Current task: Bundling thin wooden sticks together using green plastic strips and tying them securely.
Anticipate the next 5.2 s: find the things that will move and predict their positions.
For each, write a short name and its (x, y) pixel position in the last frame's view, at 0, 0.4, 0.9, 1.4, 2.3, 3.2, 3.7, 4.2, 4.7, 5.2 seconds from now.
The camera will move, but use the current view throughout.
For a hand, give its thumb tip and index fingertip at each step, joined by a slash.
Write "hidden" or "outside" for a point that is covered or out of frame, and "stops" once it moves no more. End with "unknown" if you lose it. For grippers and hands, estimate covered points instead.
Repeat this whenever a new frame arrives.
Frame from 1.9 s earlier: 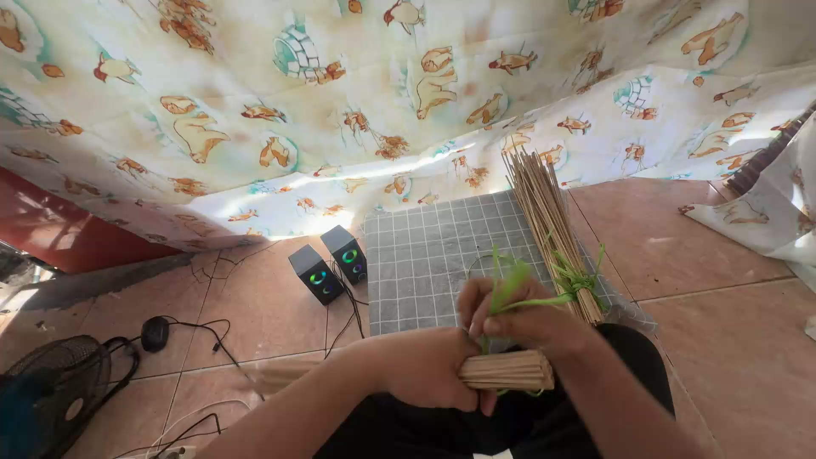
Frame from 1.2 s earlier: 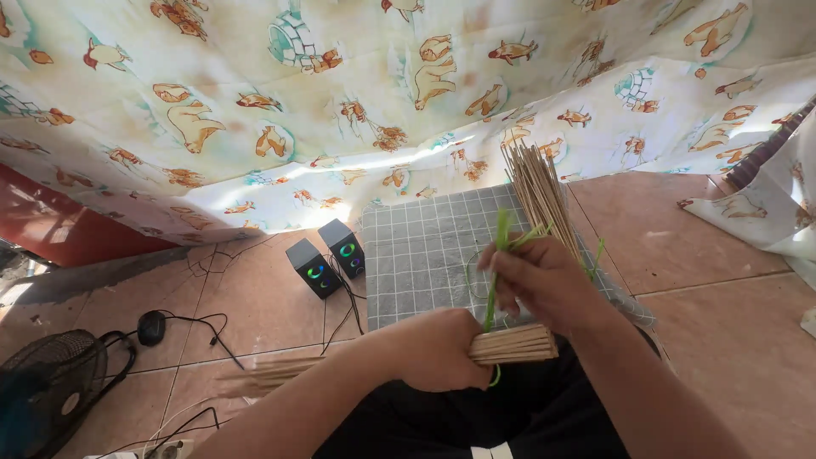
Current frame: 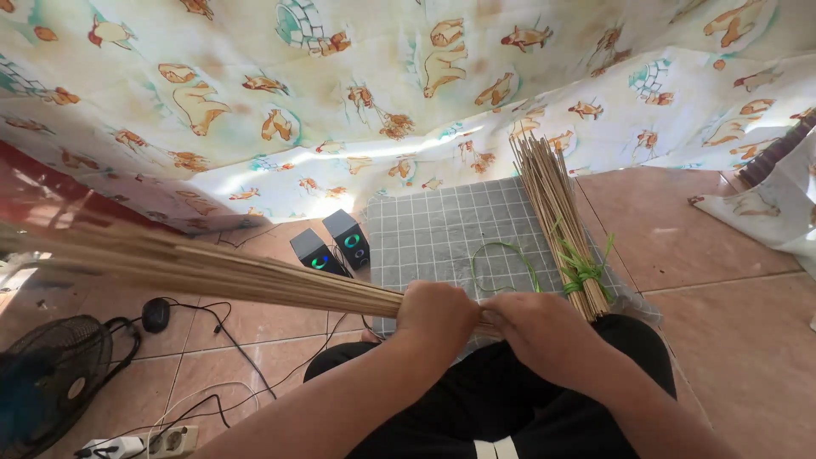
bundle of thin wooden sticks: (293, 286) (312, 288) (408, 297) (389, 282) (439, 263) (362, 269) (408, 337) (367, 340) (411, 353) (424, 348)
green plastic strip: (485, 319) (487, 303) (457, 251) (468, 218) (533, 235) (470, 276) (484, 355) (546, 268) (533, 259) (509, 273)
left hand: (450, 315)/(443, 322) (446, 290)/(446, 290) (480, 284)/(460, 276) (470, 253)/(451, 260) (524, 252)/(498, 247) (448, 216)/(435, 233) (493, 323)/(477, 320) (495, 371)/(462, 356) (526, 389)/(496, 373) (506, 369)/(527, 365)
right hand: (490, 319)/(486, 314) (495, 339)/(519, 351) (485, 307)/(491, 257) (504, 320)/(490, 301) (486, 331)/(477, 308) (493, 316)/(475, 315) (513, 301)/(504, 298) (523, 296)/(513, 292) (522, 282)/(512, 287) (558, 238)/(503, 239)

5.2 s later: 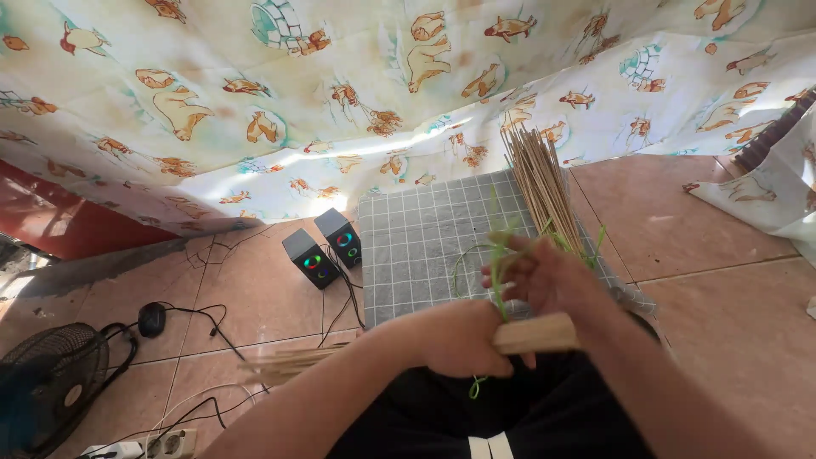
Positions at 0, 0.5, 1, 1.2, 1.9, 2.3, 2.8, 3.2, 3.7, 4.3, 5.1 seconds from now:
bundle of thin wooden sticks: (414, 352) (303, 292) (372, 330) (327, 307) (333, 322) (350, 323) (328, 324) (293, 333) (316, 348) (317, 361) (425, 402)
green plastic strip: (498, 274) (456, 283) (511, 291) (480, 262) (498, 307) (530, 354) (514, 358) (471, 321) (479, 336) (478, 334) (471, 327)
thin green plastic strand: (477, 247) (516, 278) (588, 365) (597, 357) hidden hidden hidden hidden hidden hidden hidden
left hand: (496, 372)/(518, 367) (428, 284)/(427, 281) (472, 328)/(458, 331) (445, 290)/(439, 289) (466, 306)/(460, 310) (487, 332)/(477, 344) (466, 337)/(457, 345) (436, 316)/(430, 321) (444, 329)/(438, 336) (443, 331)/(437, 338) (460, 300)/(483, 315)
right hand: (547, 238)/(493, 239) (526, 378)/(521, 372) (515, 298)/(493, 294) (489, 380)/(486, 380) (496, 383)/(492, 380) (524, 296)/(521, 299) (543, 325)/(535, 317) (509, 420)/(507, 411) (492, 402)/(487, 405) (484, 414)/(486, 410) (498, 348)/(497, 353)

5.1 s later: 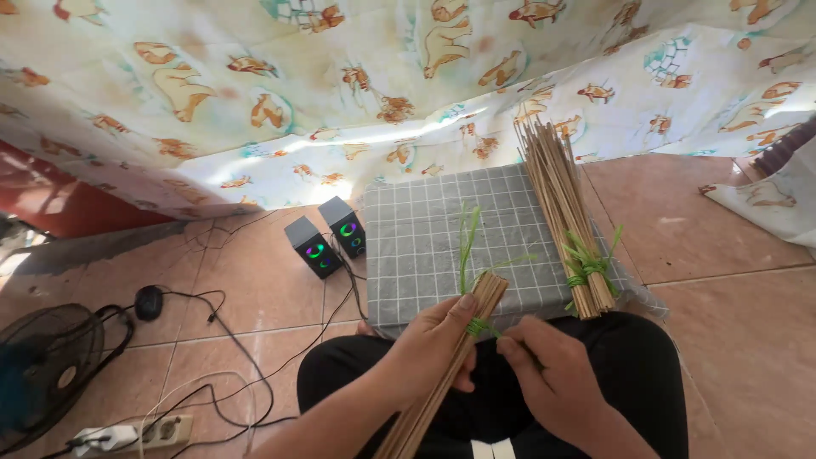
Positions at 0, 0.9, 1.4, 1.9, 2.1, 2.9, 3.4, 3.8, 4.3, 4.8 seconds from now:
bundle of thin wooden sticks: (427, 402) (457, 355) (457, 367) (458, 357) stops
green plastic strip: (477, 325) (470, 272) (476, 285) (500, 282) (498, 292) (493, 304) (505, 291) (501, 278) (503, 280) (488, 271)
left hand: (467, 297)/(490, 313) (468, 255)/(469, 269) (489, 278)/(489, 270) (481, 288)/(507, 273) (487, 262)/(515, 265) (472, 265)/(461, 280) (482, 279)/(491, 280) (489, 285)/(490, 279) (485, 274)/(490, 273) (479, 277)/(482, 275)
right hand: (505, 348)/(504, 353) (489, 270)/(482, 283) (485, 289)/(479, 266) (474, 286)/(476, 268) (470, 288)/(473, 270) (475, 281)/(467, 269) (492, 280)/(491, 267) (494, 269)/(494, 268) (492, 265)/(491, 263) (493, 273)/(489, 272)

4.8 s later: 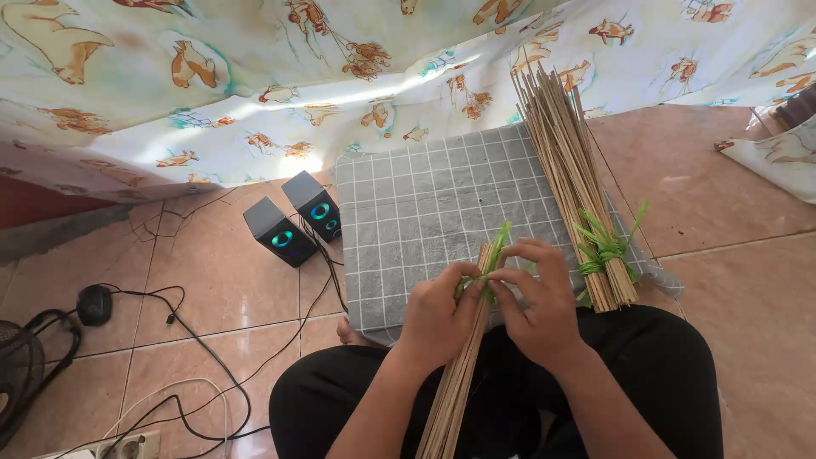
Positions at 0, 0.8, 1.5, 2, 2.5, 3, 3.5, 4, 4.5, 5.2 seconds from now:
bundle of thin wooden sticks: (456, 380) (454, 377) (452, 377) (448, 378) (583, 268) (558, 198) (533, 189) (537, 198) stops
green plastic strip: (488, 274) (481, 278) (473, 295) (517, 300) (560, 305) (603, 310) (581, 285) (561, 261) stops
left hand: (477, 282)/(480, 280) (475, 276)/(478, 285) (454, 267)/(468, 257) (447, 263)/(456, 250) (331, 229)/(336, 210) (402, 247)/(405, 236) (412, 250)/(417, 232) (456, 270)/(478, 259) (477, 316)/(473, 245) (468, 266)/(454, 247)
right hand: (493, 276)/(489, 276) (484, 282)/(483, 280) (514, 317)/(513, 324) (467, 330)/(450, 315) (716, 269)/(728, 239) (585, 306)/(602, 236) (546, 276)/(536, 247) (478, 337)/(482, 271) (475, 315)/(472, 262) (490, 326)/(497, 332)

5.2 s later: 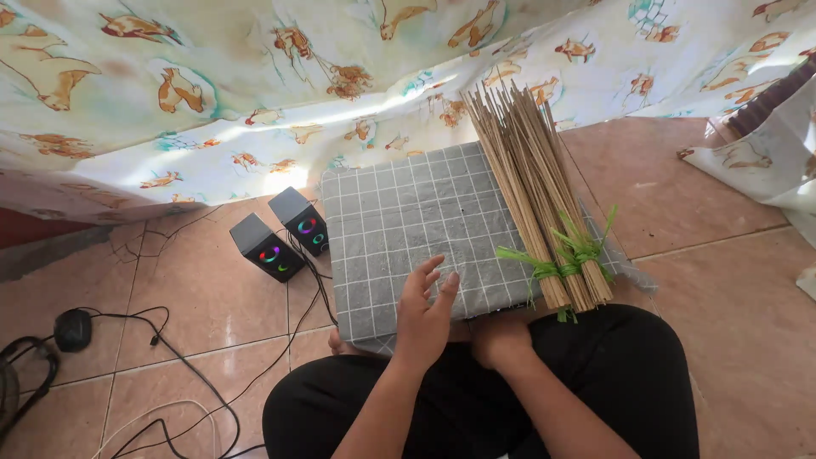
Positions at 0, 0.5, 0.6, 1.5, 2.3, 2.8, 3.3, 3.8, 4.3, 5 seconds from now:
bundle of thin wooden sticks: (551, 200) (551, 200) (551, 200) (551, 200) (551, 200) (551, 200) (551, 200) (553, 199) (328, 249) (343, 227)
green plastic strip: (581, 249) (581, 249) (581, 249) (581, 249) (581, 249) (581, 249) (581, 249) (586, 254) (437, 327) (414, 334)
left hand: (456, 275)/(442, 257) (472, 268)/(459, 252) (473, 269)/(462, 251) (461, 266)/(448, 251) (472, 269)/(477, 243) (472, 290)/(466, 250) (428, 270)/(434, 256) (434, 269)/(438, 257) (394, 270)/(362, 244) (393, 256)/(400, 293)
right hand: (481, 334)/(488, 339) (488, 318)/(499, 322) (489, 315)/(500, 316) (491, 322)/(497, 322) (480, 290)/(474, 250) (461, 327)/(444, 276) (598, 263)/(626, 234) (589, 289)/(605, 270) (452, 346)/(443, 306) (450, 338)/(442, 329)

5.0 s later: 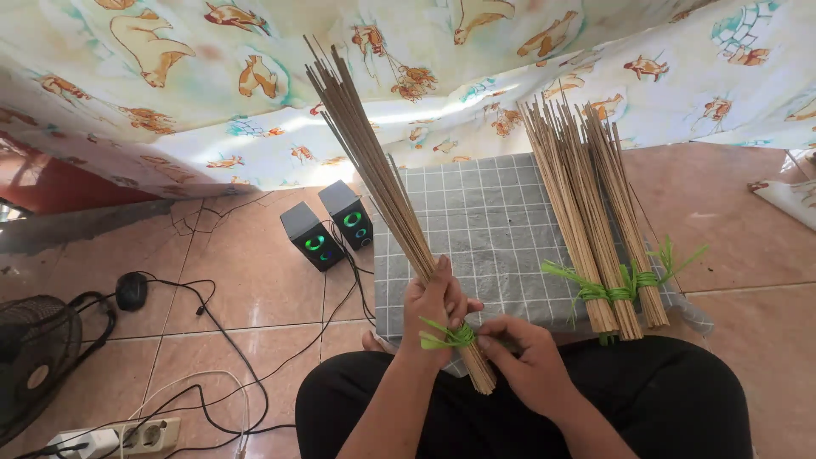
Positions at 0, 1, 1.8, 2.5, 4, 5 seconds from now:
bundle of thin wooden sticks: (399, 223) (398, 239) (385, 234) (317, 256) (434, 248) (442, 246)
green plastic strip: (459, 337) (468, 333) (522, 373) (525, 332) (528, 257) (528, 257)
left hand: (440, 258)/(444, 295) (438, 257)/(445, 283) (454, 270)/(484, 279) (359, 251)/(391, 261) (441, 271)/(418, 244) (429, 272)/(417, 267)
right hand: (486, 347)/(479, 337) (493, 341)/(498, 354) (488, 335)/(463, 334) (506, 331)/(509, 337) (484, 320)/(489, 289) (471, 335)/(475, 315)

